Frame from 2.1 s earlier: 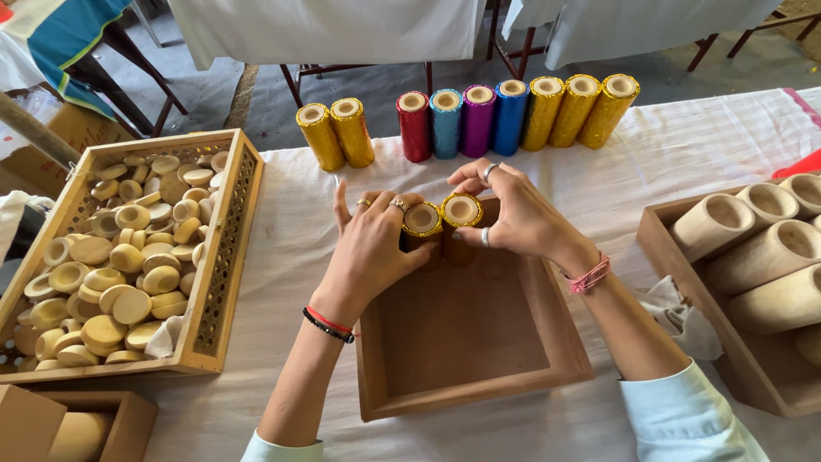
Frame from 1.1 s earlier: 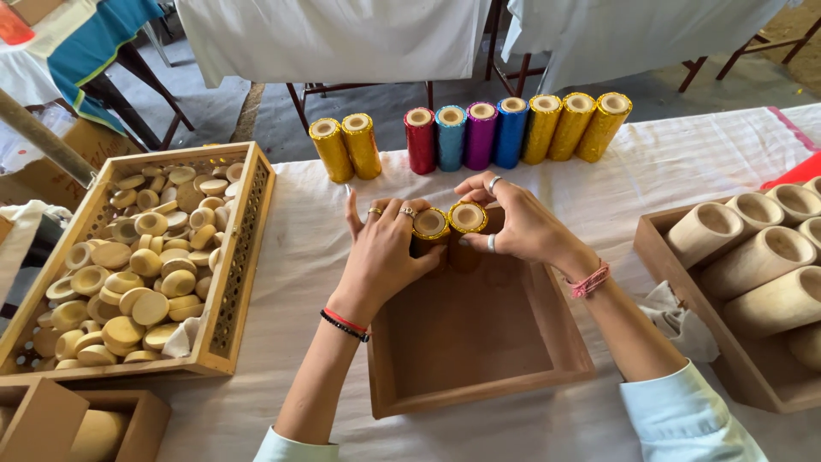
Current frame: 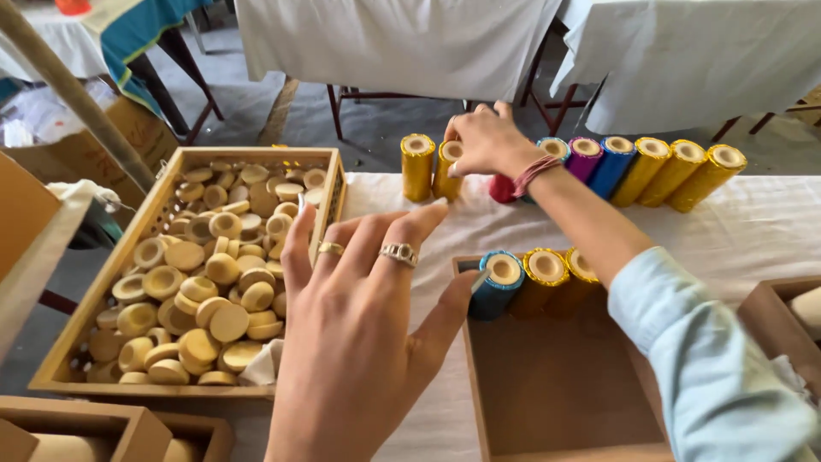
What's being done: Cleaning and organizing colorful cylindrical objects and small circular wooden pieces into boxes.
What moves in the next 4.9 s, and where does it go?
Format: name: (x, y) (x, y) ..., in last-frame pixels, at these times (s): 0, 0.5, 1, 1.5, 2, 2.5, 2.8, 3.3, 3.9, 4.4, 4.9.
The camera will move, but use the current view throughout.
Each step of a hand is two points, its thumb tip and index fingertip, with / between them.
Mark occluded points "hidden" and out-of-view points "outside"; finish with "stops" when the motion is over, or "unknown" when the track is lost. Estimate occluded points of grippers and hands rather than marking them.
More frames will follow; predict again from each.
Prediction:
gold foil-wrapped cylinder: (448, 171) (700, 266) (618, 287) (613, 273) stops
gold foil-wrapped cylinder: (417, 167) (417, 167) (417, 167) (417, 167) (417, 167) (412, 175) (472, 190) (490, 338) (480, 334) (490, 325) (490, 325)
red foil-wrapped cylinder: (502, 189) (502, 189) (502, 189) (502, 189) (502, 189) (502, 189) (502, 189) (502, 189) (502, 189) (502, 189) (504, 149)
left hand: (463, 276)/(431, 207) (485, 308)/(460, 245) (496, 308)/(471, 252) (496, 309)/(472, 258) (406, 284)/(380, 226) (401, 266)/(370, 207) (437, 280)/(405, 225) (435, 295)/(407, 245) (441, 290)/(414, 245) (437, 282)/(410, 230) (426, 277)/(396, 222)
right hand: (453, 177)/(451, 145) (705, 269)/(699, 208) (619, 293)/(609, 247) (610, 292)/(609, 219) (497, 202)/(496, 158) (415, 177)/(397, 147) (493, 209)/(468, 111) (509, 358)/(483, 306) (498, 353)/(459, 312) (515, 167)/(515, 122) (512, 159)/(501, 119)

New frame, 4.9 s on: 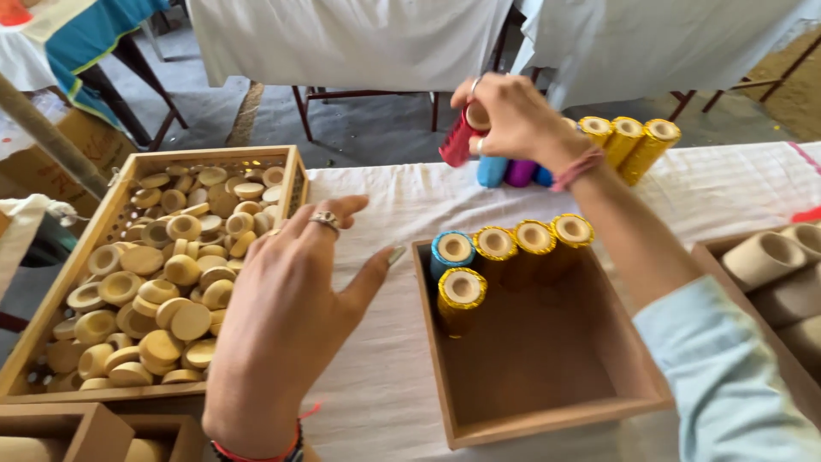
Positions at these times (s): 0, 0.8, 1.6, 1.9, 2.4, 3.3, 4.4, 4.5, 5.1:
red foil-wrapped cylinder: (464, 133) (501, 295) stops
gold foil-wrapped cylinder: (591, 132) (591, 132) (591, 132) (591, 132) (613, 150) (546, 295) (544, 288) stops
left hand: (387, 252)/(356, 203) (400, 261)/(370, 219) (400, 259)/(372, 215) (398, 256)/(369, 215) (402, 251)/(374, 208) (451, 323)/(441, 215) (454, 325)/(448, 224) (456, 328)/(450, 220) (463, 318)/(454, 220)
right hand: (472, 143)/(459, 105) (521, 320)/(481, 273) (603, 181)/(598, 124) (611, 145)/(594, 114) (618, 164)/(630, 122) (555, 306)/(547, 264) (558, 303)/(592, 211) (615, 223)/(673, 147) (615, 159)/(613, 119)

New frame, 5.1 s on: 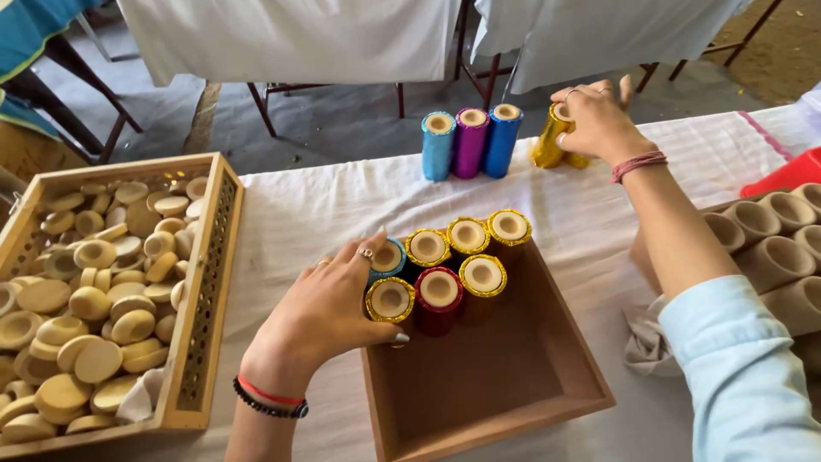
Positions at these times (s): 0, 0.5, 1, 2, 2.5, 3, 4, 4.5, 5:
gold foil-wrapped cylinder: (553, 136) (574, 209) (537, 279) (515, 281) (511, 285) (513, 282) (524, 276) stops
gold foil-wrapped cylinder: (579, 157) (579, 157) (579, 157) (579, 157) (579, 157) (579, 157) (579, 157) (582, 129) (603, 132)
left hand: (389, 334)/(377, 228) (382, 336)/(367, 230) (388, 340)/(368, 229) (385, 336)/(367, 231) (389, 338)/(368, 223) (386, 333)/(372, 236) (389, 334)/(365, 215) (393, 324)/(376, 248) (390, 336)/(374, 222)
right hand: (559, 142)/(554, 100) (601, 214)/(581, 158) (543, 301)/(529, 238) (524, 297)/(533, 242) (512, 299)/(521, 222) (502, 296)/(504, 228) (630, 108)/(627, 57) (567, 126)/(600, 74) (606, 130)/(611, 95)

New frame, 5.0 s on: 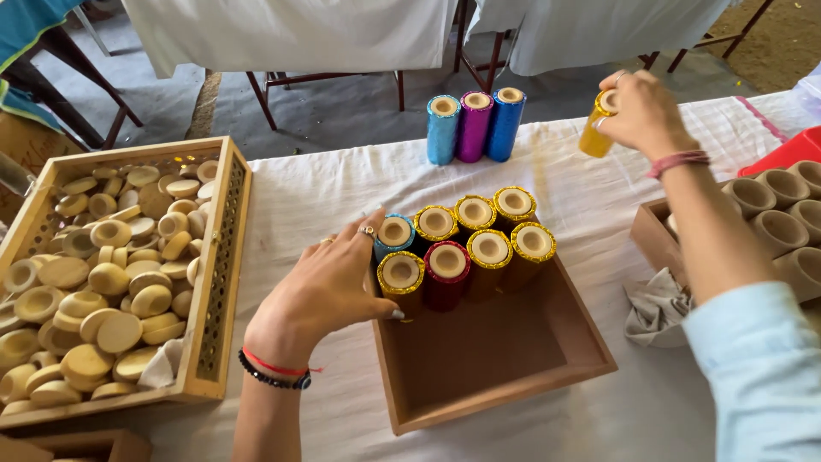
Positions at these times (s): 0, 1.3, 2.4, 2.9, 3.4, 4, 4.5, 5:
wooden box: (485, 323) (485, 323) (479, 329) (478, 323) (378, 254) (326, 199) (328, 202) (319, 202)
gold foil-wrapped cylinder: (435, 227) (435, 227) (432, 237) (430, 239) (332, 162) (285, 119) (288, 125) (281, 126)
gold foil-wrapped cylinder: (475, 216) (475, 216) (470, 225) (471, 228) (374, 151) (320, 113) (323, 118) (316, 120)
gold foil-wrapped cylinder: (513, 208) (513, 208) (512, 220) (512, 222) (416, 145) (356, 107) (358, 112) (350, 114)
gold foil-wrapped cylinder: (402, 284) (402, 284) (392, 283) (392, 285) (289, 206) (247, 156) (250, 159) (243, 159)
red foil-wrapped cylinder: (446, 276) hidden (441, 288) (440, 290) (344, 215) (296, 168) stops
gold foil-wrapped cylinder: (486, 263) (486, 263) (486, 282) (483, 285) (384, 207) (330, 161) stops
gold foil-wrapped cylinder: (527, 255) (527, 255) (523, 271) (522, 274) (426, 197) (367, 155) (369, 157) (362, 159)
gold foil-wrapped cylinder: (600, 123) (393, 349) (412, 337) (412, 338) (311, 258) (264, 200) stops
left hand: (393, 314)/(378, 205) (359, 304)/(326, 231) (376, 336)/(361, 321) (376, 345)/(367, 336) (281, 260)/(272, 263) (239, 216)/(239, 213) (315, 265)/(258, 252) (328, 270)/(252, 265)
right hand: (603, 122)/(609, 88) (422, 372)/(371, 330) (537, 318)/(541, 278) (550, 312)/(531, 275) (460, 232)/(444, 198) (398, 187)/(389, 150) stops

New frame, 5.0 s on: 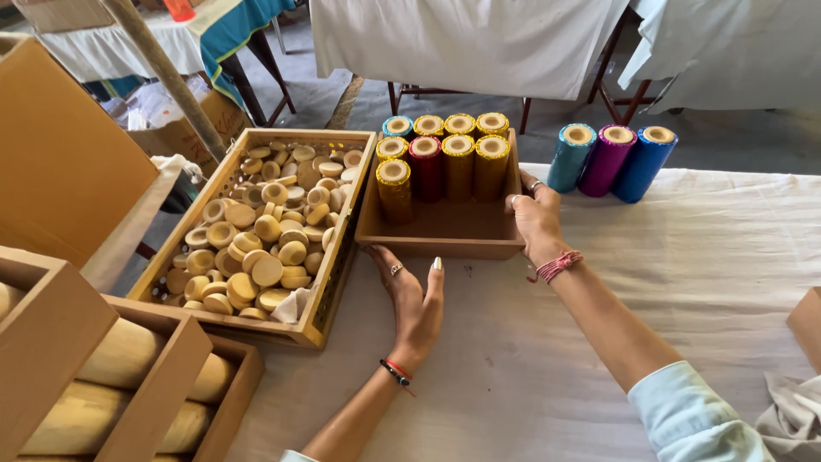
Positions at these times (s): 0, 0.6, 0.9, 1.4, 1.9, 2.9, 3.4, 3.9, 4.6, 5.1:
crumpled white cloth: (793, 421) (793, 421) (793, 421) outside (794, 394) (804, 401) (636, 361) (609, 359) (606, 352) (613, 351)
left hand: (436, 260)/(374, 241) (456, 288)/(394, 250) (466, 316)/(415, 275) (359, 279)/(346, 256) (279, 254)/(266, 225) (298, 236)/(304, 233) (492, 339)/(496, 337) (334, 220)/(338, 210) (276, 259)/(260, 251) (261, 227)/(245, 223)
right hand: (509, 203)/(508, 167) (511, 235)/(508, 211) (532, 321)/(531, 278) (737, 426)/(762, 405) (754, 438)/(793, 410) (744, 433)/(774, 420) (678, 411)/(670, 382) (648, 435)/(612, 401) (621, 397)/(607, 377) (626, 388)/(610, 371)

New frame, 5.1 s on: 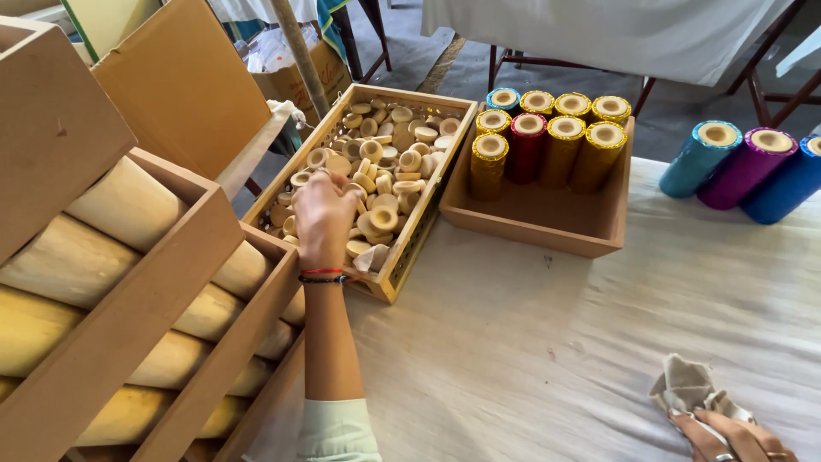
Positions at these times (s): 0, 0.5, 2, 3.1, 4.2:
left hand: (359, 193)/(345, 186) (393, 223)/(391, 204) (353, 200)/(348, 202) (357, 225)/(355, 206) (368, 193)/(359, 182)
right hand: (703, 438)/(689, 415) (690, 449)/(681, 427) (700, 460)/(687, 432) (696, 461)/(685, 433) outside/(688, 427)

